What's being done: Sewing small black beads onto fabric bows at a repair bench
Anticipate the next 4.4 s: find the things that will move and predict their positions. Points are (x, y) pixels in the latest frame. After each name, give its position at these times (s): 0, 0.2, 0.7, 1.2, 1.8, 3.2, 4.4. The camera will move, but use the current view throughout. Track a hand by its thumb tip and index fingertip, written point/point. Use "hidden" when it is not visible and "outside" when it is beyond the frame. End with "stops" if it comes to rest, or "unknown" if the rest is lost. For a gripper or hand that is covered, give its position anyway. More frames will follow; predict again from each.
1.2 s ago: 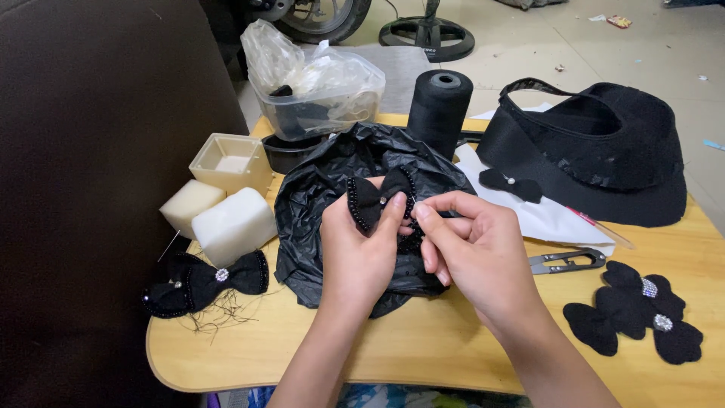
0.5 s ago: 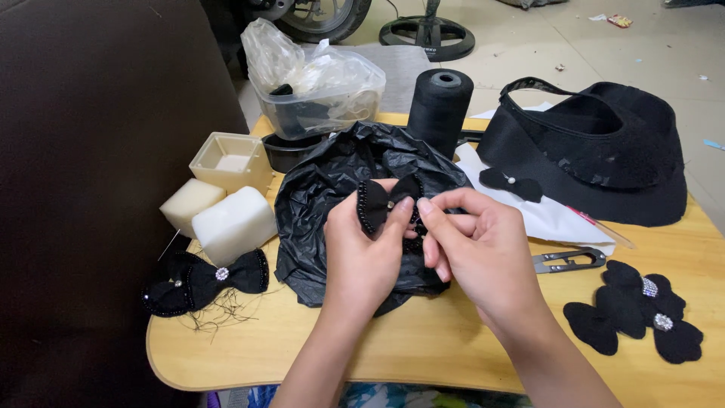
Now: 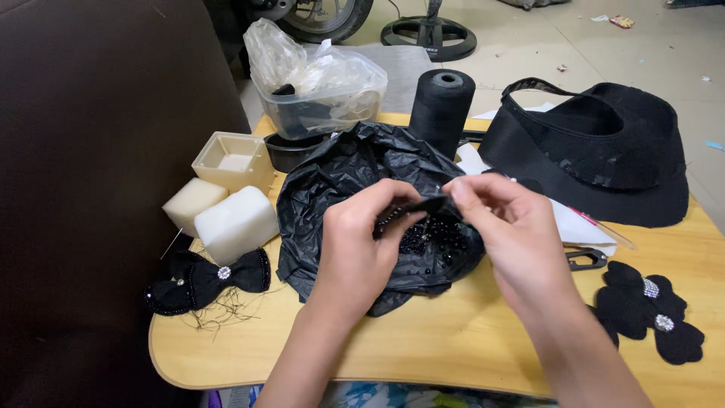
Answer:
black beaded fabric bow: (412, 210) (413, 215) (415, 227) (417, 220) (439, 209) (451, 234) (430, 253)
sewing needle: (469, 186) (488, 180) (534, 167) hidden hidden (529, 143) (545, 145)
left hand: (421, 211)/(418, 203) (432, 216)/(427, 205) (441, 241)/(421, 216) (433, 233)/(410, 191) (456, 214)/(453, 209) (457, 212)/(449, 222) (428, 232)/(431, 229)
right hand: (455, 187)/(445, 187) (447, 201)/(437, 202) (547, 146)/(536, 163) (442, 204)/(442, 217) (475, 185)/(509, 206) (525, 143)/(524, 141) (544, 154)/(527, 151)

